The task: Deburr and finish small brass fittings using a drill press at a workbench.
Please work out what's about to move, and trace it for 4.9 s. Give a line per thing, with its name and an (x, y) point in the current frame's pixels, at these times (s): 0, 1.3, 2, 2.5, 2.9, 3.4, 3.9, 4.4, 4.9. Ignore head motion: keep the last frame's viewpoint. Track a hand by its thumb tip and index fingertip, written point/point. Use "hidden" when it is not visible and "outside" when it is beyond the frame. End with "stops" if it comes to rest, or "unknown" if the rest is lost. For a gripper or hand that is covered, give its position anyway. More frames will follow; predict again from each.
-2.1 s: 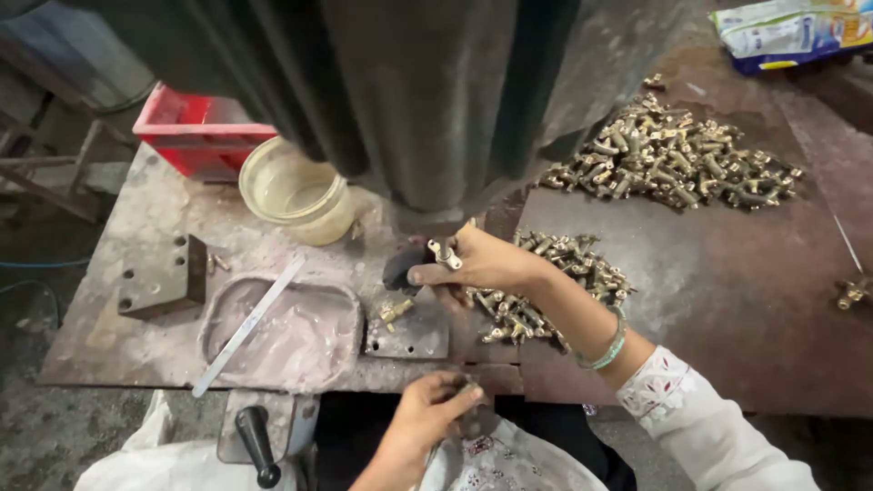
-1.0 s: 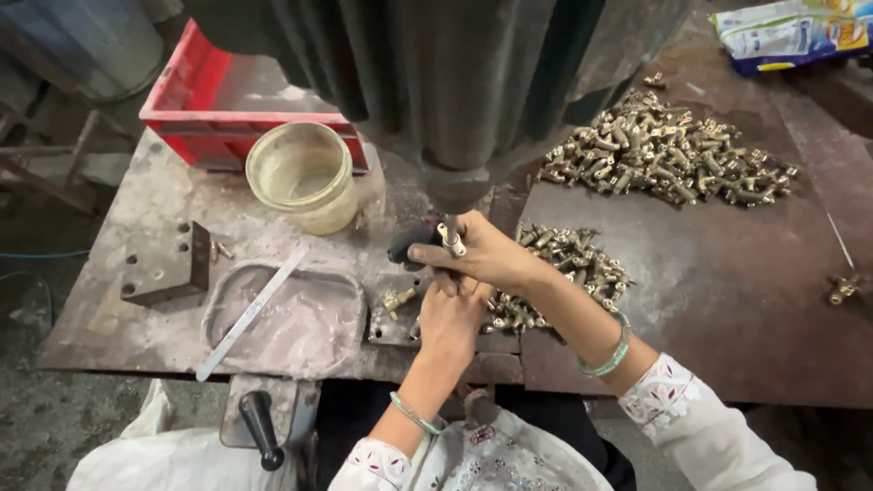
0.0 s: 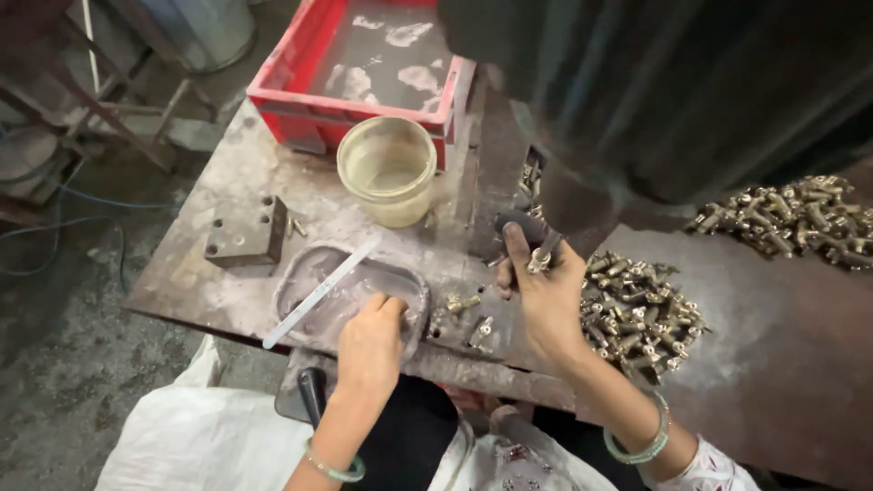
dark rag pad: (518, 226) (524, 222) (511, 228) (514, 232) (522, 294) (531, 361) (502, 400) (486, 407) (491, 317)
yellow brass valve piece: (462, 303) hidden (453, 328) (459, 324) (463, 311) (466, 295) stops
brass fitting: (542, 255) (542, 250) (536, 256) (538, 263) (522, 305) (470, 399) hidden hidden hidden
brass fitting: (480, 331) (480, 331) (480, 331) (480, 331) (480, 331) (480, 331) (480, 331) (480, 331) (512, 296)
left hand: (389, 331)/(402, 310) (461, 315)/(470, 295) (461, 337)/(448, 313) (462, 333)/(451, 305) (491, 305)/(505, 278) (443, 371)/(450, 351) (432, 316)/(462, 362) (455, 322)/(466, 356) (468, 305)/(464, 283)
right hand: (515, 231)/(510, 238) (512, 231)/(504, 241) (514, 228)/(508, 244) (508, 237)/(505, 273) (502, 292)/(497, 285) (527, 412)/(516, 365) unknown

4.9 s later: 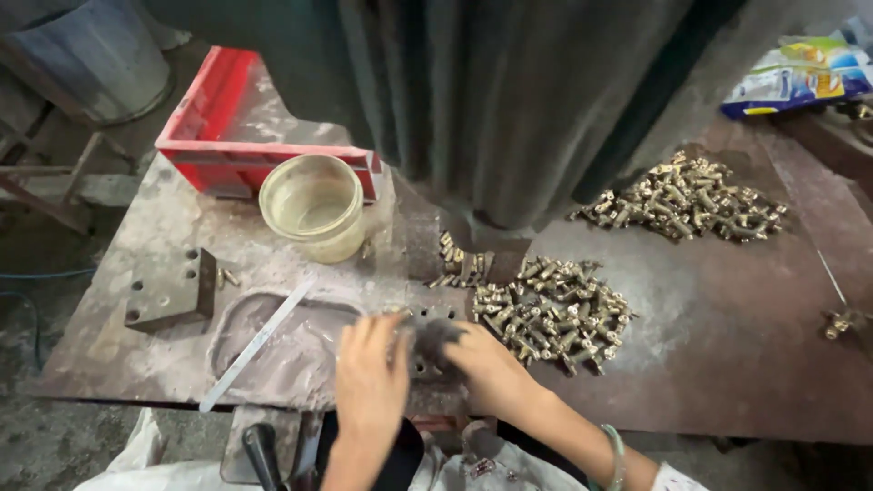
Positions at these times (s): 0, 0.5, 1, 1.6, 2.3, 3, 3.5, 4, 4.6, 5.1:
dark rag pad: (434, 340) (492, 282) (496, 282) (494, 270) (496, 275) (495, 274) (484, 268) (491, 280) (486, 271) (476, 268)
brass fitting: (448, 315) (473, 275) (470, 292) (476, 267) (480, 270) (478, 278) (476, 274) (467, 277) stops
brass fitting: hidden hidden hidden hidden hidden (477, 351) (430, 349) (430, 349) (430, 349) (423, 352)
small brass pin: hidden hidden hidden hidden hidden hidden hidden hidden (352, 341) (409, 374)
left hand: (406, 333)/(400, 312) (458, 298)/(428, 275) (559, 283)/(560, 271) (563, 291)/(563, 281) (560, 307)/(557, 279) (450, 389)/(468, 347) (489, 339)/(490, 329) (358, 357)/(359, 343) (344, 352)/(339, 344) (413, 390)/(405, 378)
right hand: (457, 372)/(441, 352) (476, 297)/(470, 291) (474, 298)/(467, 295) (471, 290)/(473, 286) (474, 292)/(472, 285) (485, 289)/(472, 294) (485, 293)/(473, 290) (472, 294)/(463, 294) (478, 295)/(466, 291) (472, 292)/(458, 291)

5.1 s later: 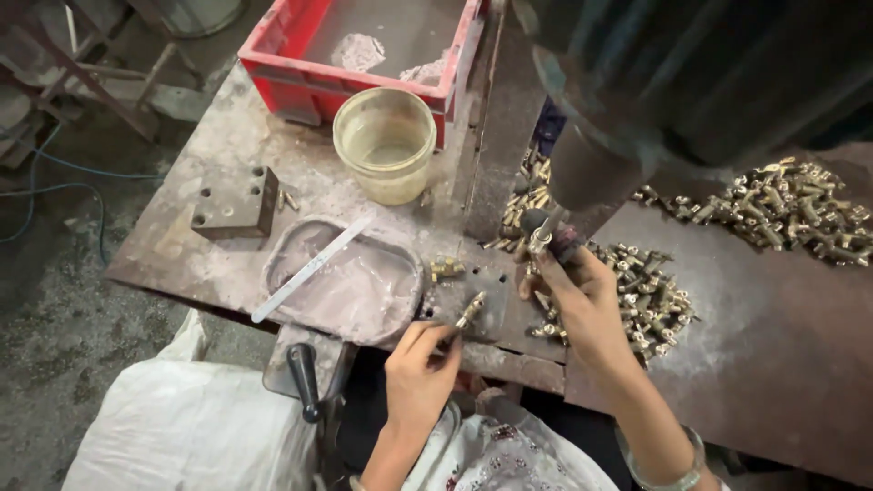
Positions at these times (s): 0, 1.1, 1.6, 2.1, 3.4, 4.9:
dark rag pad: (551, 232) (546, 228) (535, 309) (499, 305) (572, 239) (544, 240)
yellow brass valve piece: (445, 269) (476, 259) (462, 274) (452, 286) stops
brass fitting: (542, 236) (538, 236) (523, 303) outside hidden hidden
brass fitting: (471, 310) (492, 308) hidden hidden (575, 232) (535, 245)
left hand: (459, 343)/(452, 331) (487, 282)/(464, 240) (494, 296)/(491, 274) (437, 254)/(428, 229) (557, 304)/(555, 290) (387, 300)/(396, 289)
right hand: (541, 256)/(525, 253) (541, 258)/(527, 257) (529, 337)/(521, 322) (513, 333)/(512, 326) (555, 257)/(544, 259) (533, 265)/(520, 262)

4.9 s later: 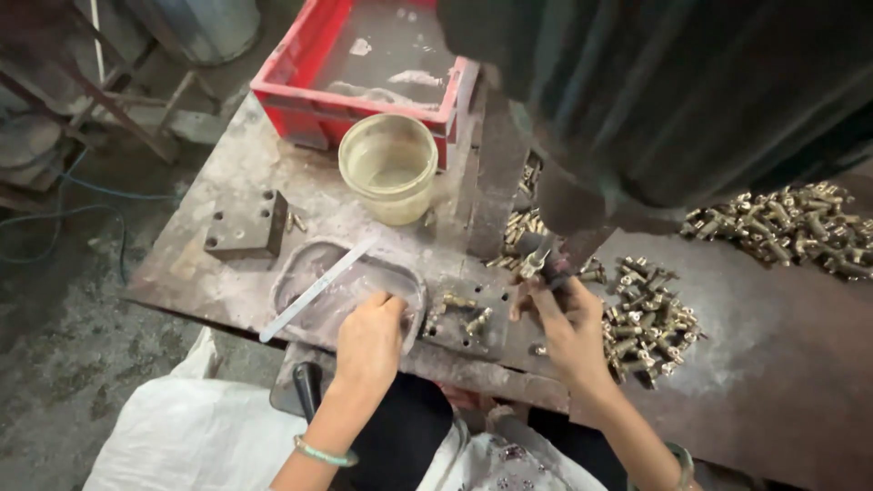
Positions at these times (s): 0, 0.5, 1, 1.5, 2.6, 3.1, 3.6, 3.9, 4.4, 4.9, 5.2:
dark rag pad: (546, 256) (549, 259) (550, 251) (550, 251) (523, 339) (511, 381) (495, 427) (528, 386) (526, 310) (511, 245) (523, 234)
yellow brass valve piece: (456, 301) (456, 301) (456, 301) (472, 293) (454, 303) stops
brass fitting: (533, 262) (531, 261) (535, 258) (538, 260) (503, 327) (367, 46) hidden hidden hidden hidden hidden
brass fitting: (477, 323) (477, 323) (491, 317) (504, 315) (504, 315) (504, 315) (504, 315) (504, 315) (513, 309) (545, 255) (567, 251)
small brass pin: hidden (442, 332) (480, 329) hidden hidden hidden hidden hidden hidden hidden hidden
left hand: (393, 315)/(402, 304) (433, 345)/(430, 334) (477, 345)/(474, 330) (463, 317)/(472, 290) (488, 345)/(487, 324) (474, 301)/(481, 302) (426, 316)/(439, 384) (461, 309)/(469, 303) (518, 325)/(500, 305) (496, 321)/(477, 283) (513, 360)/(508, 328)
right hand: (535, 281)/(522, 278) (536, 281)/(522, 278) (539, 276)/(526, 274) (541, 278)/(527, 279) (529, 370)/(526, 360) (523, 408)/(506, 381) (503, 453)/(485, 431) (528, 415)/(525, 401) (517, 334)/(515, 305) (496, 241)/(496, 250) (517, 237)/(522, 263)

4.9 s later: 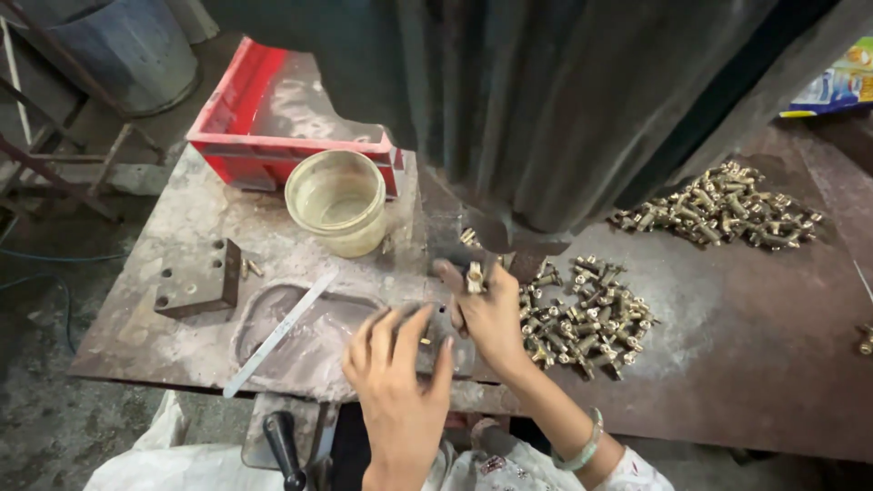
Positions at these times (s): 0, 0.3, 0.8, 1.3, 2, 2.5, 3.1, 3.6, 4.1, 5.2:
dark rag pad: (457, 266) (467, 253) (456, 268) (458, 263) (460, 264) (454, 273) (462, 275) (447, 283) (452, 272) (469, 256)
brass fitting: (475, 278) (495, 271) (514, 280) (514, 273) (513, 267) (504, 273) (512, 275) (491, 286) (494, 278) (477, 276)
brass fitting: hidden hidden hidden hidden (525, 363) hidden hidden hidden (446, 343) (446, 343)
left hand: (450, 344)/(426, 310) (477, 378)/(467, 347) (558, 282)/(563, 273) (582, 294)/(576, 263) (523, 379)/(528, 363) (468, 387)/(485, 352) (482, 397)/(494, 365) (457, 390)/(475, 355) (511, 358)/(511, 352) (373, 363)/(369, 349)
right hand: (442, 264)/(444, 272) (461, 257)/(470, 281) (461, 262)/(465, 293) (458, 257)/(465, 282) (459, 281)/(451, 280) (458, 295)/(457, 298) (460, 298)/(463, 305) (452, 296)/(450, 292) (447, 291)/(439, 289) (459, 260)/(455, 272)

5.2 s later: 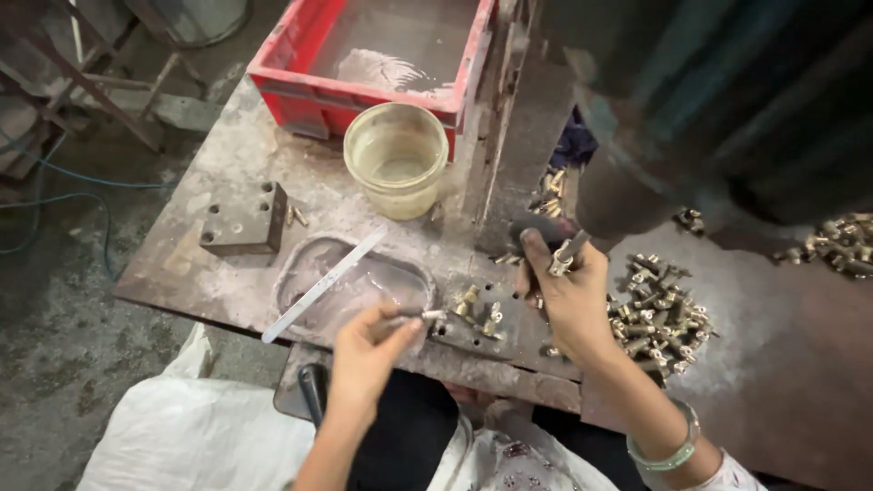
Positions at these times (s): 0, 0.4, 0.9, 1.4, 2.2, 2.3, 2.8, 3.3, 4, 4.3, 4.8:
dark rag pad: (540, 233) (535, 231) (544, 230) (531, 242) (538, 233) (527, 238) (516, 295) (505, 319) (525, 240) (531, 223) (525, 236)
yellow brass valve piece: (465, 301) (465, 301) (469, 300) (468, 303) (483, 324) (504, 293) (491, 298) (480, 301) (480, 301) hidden hidden
brass fitting: (563, 255) (562, 252) (566, 257) (564, 265) (567, 257) (564, 257) (539, 315) (366, 19) hidden hidden hidden
brass fitting: (491, 321) (486, 321) (511, 322) (511, 322) (511, 322) (511, 322) hidden hidden (556, 260) (556, 249) (560, 257)
small brass pin: (432, 315) (477, 337) hidden hidden hidden hidden hidden hidden hidden hidden hidden
left hand: (417, 327)/(414, 312) (475, 352)/(469, 340) (476, 333)/(468, 312) (478, 316)/(468, 291) (483, 334)/(469, 301) (498, 315)/(479, 270) (500, 319)/(494, 293) (420, 269)/(416, 243) (501, 301)/(484, 259) (492, 320)/(485, 280) (486, 324)/(493, 292)
right hand: (530, 235)/(521, 248) (526, 232)/(521, 246) (536, 231)/(530, 245) (533, 237)/(530, 261) (531, 234)/(535, 282) (526, 238)/(529, 281) (524, 320)/(520, 292) (533, 356)/(510, 330) (521, 251)/(518, 256) (523, 233)/(525, 272) (525, 240)/(538, 283)

